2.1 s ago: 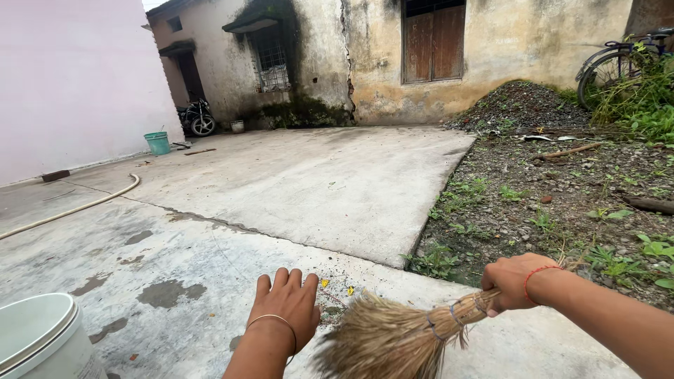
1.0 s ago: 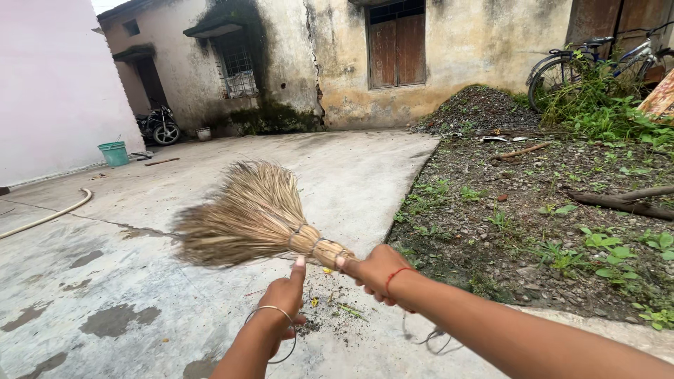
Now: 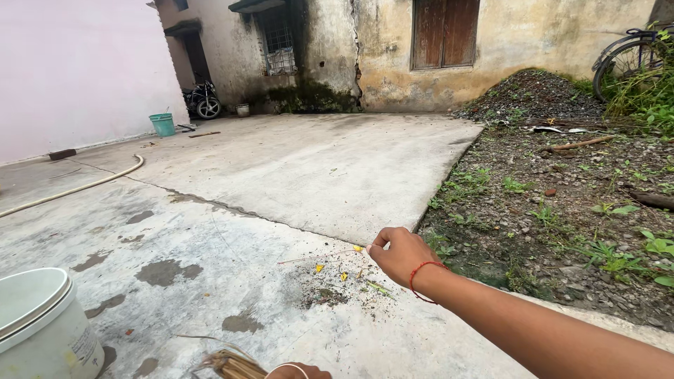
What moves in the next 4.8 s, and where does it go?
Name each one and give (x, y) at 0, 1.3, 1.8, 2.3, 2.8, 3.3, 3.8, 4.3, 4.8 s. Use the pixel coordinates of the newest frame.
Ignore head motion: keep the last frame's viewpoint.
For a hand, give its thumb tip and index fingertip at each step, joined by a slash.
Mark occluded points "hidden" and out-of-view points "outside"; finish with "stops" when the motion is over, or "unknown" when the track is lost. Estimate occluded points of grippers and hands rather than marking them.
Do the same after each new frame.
straw hand broom: (244, 370) (439, 350) (376, 327) (362, 371) (392, 308) (391, 273) (390, 240) (402, 207) (308, 130)
left hand: outside (401, 376)/(374, 367) (372, 353)/(350, 350) outside (393, 332)/(368, 333) outside/(438, 367) (367, 264)/(374, 286) (325, 259)/(329, 259) (213, 159)/(219, 162)
right hand: (368, 249)/(376, 254) (397, 287)/(400, 286) (403, 300)/(405, 300) (405, 298)/(409, 298) (421, 297)/(425, 290) (415, 302)/(420, 300) (394, 266)/(416, 292) (394, 254)/(412, 251) (302, 182)/(324, 181)

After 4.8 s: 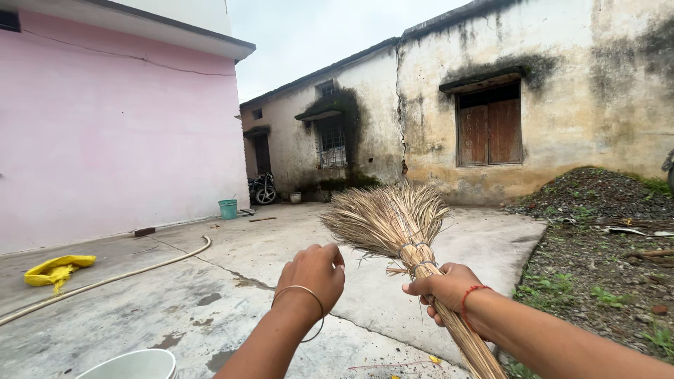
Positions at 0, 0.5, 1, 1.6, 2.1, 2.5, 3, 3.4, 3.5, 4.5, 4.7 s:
straw hand broom: (411, 240) (300, 174) (293, 178) (387, 193) (401, 201) (320, 208) (250, 243) (272, 334) (273, 353) (303, 356) (323, 308)
left hand: (334, 267)/(336, 269) (238, 212)/(239, 214) (200, 225)/(199, 223) (337, 215)/(331, 213) (366, 221)/(362, 220) (336, 212)/(336, 241) (259, 239)/(268, 271) (277, 282)/(279, 311) (278, 284)/(284, 312) (287, 276)/(293, 304) (287, 275)/(293, 302)
right hand: (406, 291)/(425, 289) (294, 219)/(316, 215) (279, 219)/(292, 222) (378, 226)/(384, 226) (398, 231)/(408, 234) (333, 251)/(340, 242) (294, 263)/(302, 272) (292, 352)/(304, 355) (293, 370)/(303, 371) (319, 368)/outside (334, 344)/(347, 329)

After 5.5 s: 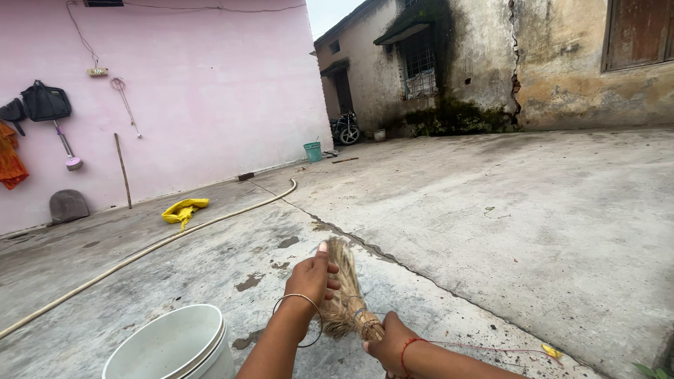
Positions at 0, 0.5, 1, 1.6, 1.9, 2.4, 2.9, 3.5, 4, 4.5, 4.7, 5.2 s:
straw hand broom: (350, 305) (423, 284) (319, 359) (369, 355) (473, 287) (474, 338) (502, 339) (523, 295) (618, 289) (597, 335) (584, 280) (508, 325)
small pile of dirt, twigs and yellow petals: (488, 368) (488, 368) (488, 368) (488, 368) (488, 368) hidden hidden (567, 332) (562, 296) (558, 261) stops
left hand: (324, 245)/(336, 275) (336, 247)/(346, 277) (317, 253)/(329, 281) (353, 248)/(360, 275) (401, 254)/(407, 285) (456, 232)/(454, 260) (497, 234)/(499, 263) (492, 252)/(492, 283) (527, 258)/(526, 289) (512, 257)/(512, 288) (513, 263)/(512, 294) (486, 267)/(476, 286)
right hand: (367, 345)/(383, 335) (425, 325)/(447, 301) (381, 351)/(392, 336) (434, 362)/(430, 352) (487, 324)/(510, 332) (556, 344)/(571, 349) (632, 354)/(661, 367) (629, 316)/(653, 315) outside outside (637, 307)/(663, 299) (582, 333)/(600, 343)

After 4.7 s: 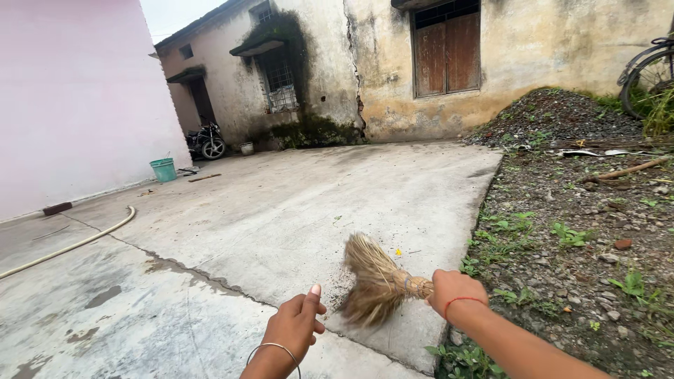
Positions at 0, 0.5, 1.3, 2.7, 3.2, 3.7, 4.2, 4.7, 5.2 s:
straw hand broom: (390, 282) (331, 346) (338, 301) (325, 279) (343, 305) (282, 153) (294, 102) (304, 129) (198, 122)
left hand: (318, 286)/(323, 318) (288, 298)/(285, 319) (269, 321)/(273, 346) (250, 284)/(259, 307) (238, 266)/(248, 290) (229, 236)/(197, 225) (287, 153)/(260, 138) (332, 157)/(324, 168) (253, 165)/(257, 168)
right hand: (426, 300)/(442, 288) (389, 337)/(405, 340) (358, 338)/(370, 335) (356, 307)/(373, 298) (390, 306)/(406, 292) (294, 199)/(304, 221) (310, 157)/(313, 181) (333, 170)/(341, 188) (249, 169)/(264, 171)

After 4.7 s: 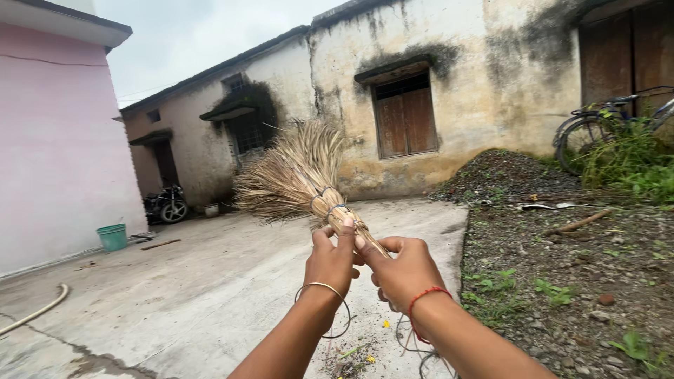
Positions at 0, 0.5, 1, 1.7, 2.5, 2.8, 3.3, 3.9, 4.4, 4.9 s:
straw hand broom: (318, 194) (195, 189) (91, 252) outside outside (257, 369) outside (308, 317) (359, 303) (421, 349)
small pile of dirt, twigs and yellow petals: (354, 358) (354, 358) (354, 358) (354, 358) (354, 358) (354, 358) (354, 358) (354, 358) (367, 333) (339, 322)
left hand: (351, 224)/(338, 234) (259, 235)/(261, 238) (162, 283)/(155, 304) (219, 327)/(219, 347) (226, 311)/(233, 323) (233, 314)/(237, 324) (220, 324)/(225, 333) (284, 302)/(285, 313) (309, 318)/(307, 331) (314, 324)/(309, 342)
right hand: (356, 240)/(362, 259) (255, 241)/(271, 241) (150, 301)/(194, 314) outside outside outside outside (358, 328)/(375, 334) (398, 313)/(411, 304) (466, 325)/(480, 318)

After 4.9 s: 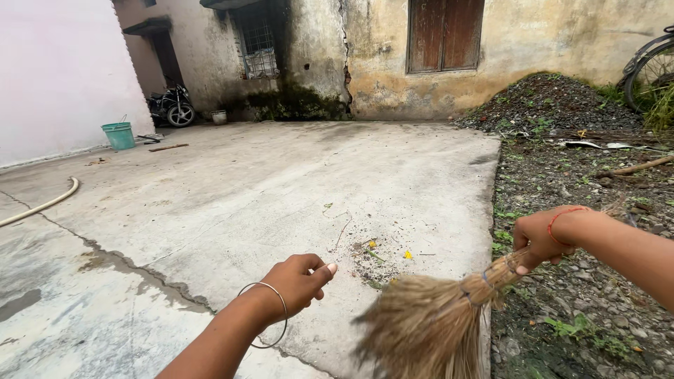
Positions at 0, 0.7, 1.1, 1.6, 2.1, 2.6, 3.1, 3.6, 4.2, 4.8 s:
straw hand broom: (453, 301) (464, 290) (337, 250) (360, 246) (283, 324) (262, 258) (357, 253) (388, 303) (393, 326) (370, 247)
left hand: (333, 266)/(324, 284) (346, 268)/(335, 284) (336, 250)/(328, 265) (292, 253)/(293, 265) (278, 263)/(277, 273) (274, 266)/(277, 279) (263, 279)/(262, 287) (319, 269)/(319, 278) (332, 285)/(330, 293) (324, 291)/(321, 301)
right hand: (518, 282)/(534, 276) (533, 267)/(549, 267) (412, 266)/(426, 263) (398, 272)/(412, 265) (344, 321)/(345, 316) (311, 300)/(316, 281) (387, 277)/(400, 272) (456, 294)/(454, 290) (483, 310)/(469, 303) (432, 266)/(431, 248)

